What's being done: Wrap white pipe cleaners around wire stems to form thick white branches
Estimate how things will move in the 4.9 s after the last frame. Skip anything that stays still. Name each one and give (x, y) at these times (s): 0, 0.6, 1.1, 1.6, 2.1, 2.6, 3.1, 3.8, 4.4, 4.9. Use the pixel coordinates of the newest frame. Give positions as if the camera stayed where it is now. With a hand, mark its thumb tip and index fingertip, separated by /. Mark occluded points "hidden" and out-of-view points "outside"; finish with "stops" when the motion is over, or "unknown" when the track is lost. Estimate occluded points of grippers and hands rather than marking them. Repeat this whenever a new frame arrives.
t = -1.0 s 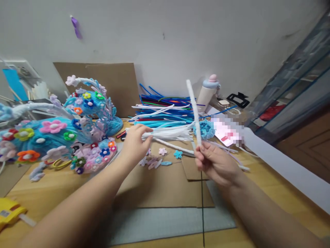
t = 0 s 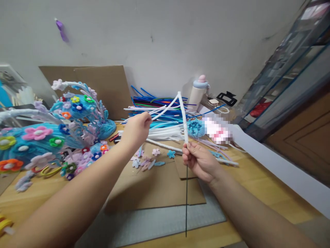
wire stem partly wrapped in white: (186, 141) (147, 177) (139, 183) (146, 175) (148, 173) (145, 179) (145, 178) (144, 181) (141, 184) (144, 183)
white pipe cleaner: (157, 116) (110, 181) (104, 166) (131, 148) (93, 159) (91, 195) (94, 147) (115, 141) (103, 149) (102, 143)
left hand: (149, 123)/(151, 123) (108, 179)/(114, 182) (108, 174)/(114, 172) (108, 167)/(106, 157) (135, 181)/(136, 182) (138, 182)/(139, 182) (150, 185)/(147, 180) (149, 187)/(147, 189) (148, 187)/(146, 188) (137, 179)/(132, 170)
right hand: (185, 144)/(185, 147) (146, 185)/(152, 189) (141, 191)/(146, 196) (148, 186)/(149, 188) (149, 181)/(148, 183) (147, 187)/(149, 190) (147, 188)/(152, 190) (146, 189)/(151, 194) (146, 192)/(149, 198) (146, 192)/(152, 198)

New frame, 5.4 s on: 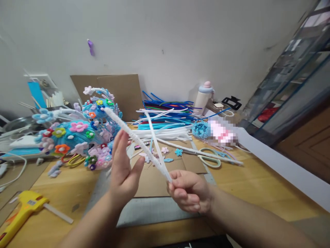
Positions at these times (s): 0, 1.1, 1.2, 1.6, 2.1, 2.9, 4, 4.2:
wire stem partly wrapped in white: (163, 172) (170, 172) (168, 176) outside (169, 171) (160, 179) (164, 170) (164, 168)
white pipe cleaner: (154, 139) (112, 218) (98, 224) (150, 176) (140, 210) (129, 217) (143, 207) (140, 208)
right hand: (175, 183)/(173, 189) (184, 185)/(186, 196) (182, 188)/(182, 197) (184, 239)/outside (180, 179)/(181, 188) (167, 187)/(172, 191) (173, 175)/(176, 184) (172, 176)/(174, 182)

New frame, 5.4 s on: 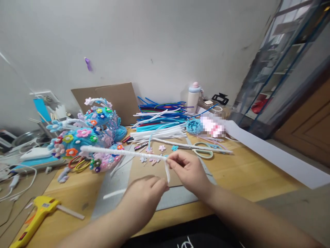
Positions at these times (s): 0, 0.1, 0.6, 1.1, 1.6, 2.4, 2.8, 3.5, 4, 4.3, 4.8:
wire stem partly wrapped in white: (160, 158) (159, 160) (157, 178) (164, 180) (161, 159) (155, 161) (155, 161) (151, 175) (149, 172) (155, 180) (159, 204)
white pipe cleaner: (144, 189) (143, 192) (155, 162) (137, 174) (166, 176) (147, 208) (159, 182) (159, 184) (162, 190) (174, 179) (163, 180)
left hand: (162, 187)/(163, 191) (163, 193)/(164, 198) (153, 161)/(155, 167) (156, 180)/(159, 185) (165, 179)/(167, 187) (162, 167)/(160, 164) (155, 174)/(160, 167) (149, 176)/(152, 179) (148, 174)/(151, 174) (150, 181)/(155, 181) (155, 202)/(161, 204)
right hand: (168, 160)/(168, 165) (169, 162)/(167, 167) (167, 175)/(166, 180) (166, 179)/(166, 186) (171, 163)/(171, 168) (159, 169)/(160, 173) (160, 167)/(162, 170) (172, 182)/(167, 168) (159, 193)/(162, 199) (162, 192)/(161, 197) (162, 183)/(159, 185)

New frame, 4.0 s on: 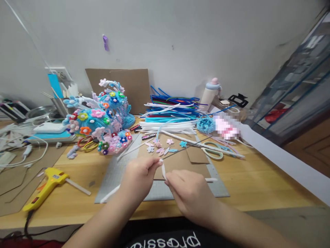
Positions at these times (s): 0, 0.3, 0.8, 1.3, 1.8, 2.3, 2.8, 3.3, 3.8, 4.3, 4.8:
wire stem partly wrapped in white: (160, 161) (166, 170) (172, 193) (158, 169) (160, 172) (161, 180) (164, 182) (157, 172) (159, 181) (160, 179) (158, 174)
white pipe cleaner: (173, 180) (188, 172) (178, 171) (169, 177) (175, 181) (171, 173) (170, 175) (170, 185) (170, 172) (170, 170) (164, 190)
left hand: (159, 163)/(162, 163) (161, 170)/(165, 170) (168, 191)/(173, 193) (156, 171)/(159, 172) (155, 173)/(155, 176) (156, 180)/(159, 184) (157, 183)/(160, 184) (153, 175)/(155, 179) (154, 181)/(158, 183) (150, 178)/(159, 180) (152, 176)/(157, 178)
right hand: (170, 183)/(171, 189) (175, 183)/(173, 187) (178, 174)/(173, 175) (170, 177)/(168, 184) (174, 184)/(174, 191) (171, 175)/(173, 181) (176, 178)/(174, 183) (171, 190)/(172, 195) (170, 174)/(171, 177) (176, 172)/(172, 174) (174, 194)/(174, 200)

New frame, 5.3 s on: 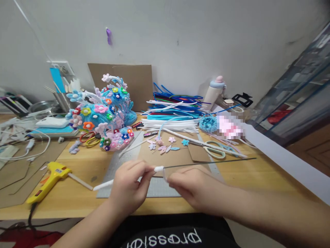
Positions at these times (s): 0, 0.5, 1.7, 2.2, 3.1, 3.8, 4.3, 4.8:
wire stem partly wrapped in white: (158, 169) (162, 186) (163, 180) (162, 175) (158, 173) (156, 171) (160, 180) (162, 185)
white pipe cleaner: (167, 180) (174, 173) (172, 171) (170, 181) (170, 175) (169, 175) (173, 176) (174, 181)
left hand: (152, 172)/(154, 176) (154, 181)/(162, 185) (153, 177)/(161, 179) (153, 174)/(159, 177) (149, 172)/(154, 175) (150, 172)/(152, 176) (151, 178)/(156, 183) (150, 181)/(158, 185)
right hand: (177, 185)/(176, 191) (176, 172)/(176, 176) (178, 171)/(175, 175) (178, 183)/(178, 189) (173, 178)/(174, 182) (171, 181)/(172, 186) (175, 173)/(175, 178) (177, 175)/(177, 178)

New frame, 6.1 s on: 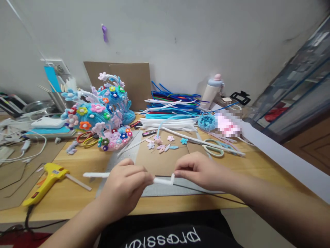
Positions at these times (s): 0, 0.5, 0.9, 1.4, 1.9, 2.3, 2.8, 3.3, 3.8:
wire stem partly wrapped in white: (159, 180) (159, 178) (156, 169) (158, 180) (155, 169) (148, 167) (155, 179) (162, 143) (157, 145)
white pipe cleaner: (172, 181) (168, 178) (165, 167) (168, 182) (164, 166) (156, 163) (162, 179) (167, 151) (163, 153)
left hand: (149, 179)/(154, 183) (149, 178)/(153, 183) (149, 172)/(150, 176) (146, 179)/(153, 186) (149, 172)/(150, 175) (141, 170)/(142, 175) (145, 176)/(148, 184) (164, 153)/(163, 148) (164, 143)/(163, 146)
right hand: (175, 176)/(178, 182) (174, 180)/(178, 186) (170, 174)/(171, 182) (174, 177)/(177, 182) (170, 172)/(173, 180) (177, 171)/(175, 173) (166, 181)/(167, 190) (170, 156)/(172, 166) (165, 156)/(166, 164)

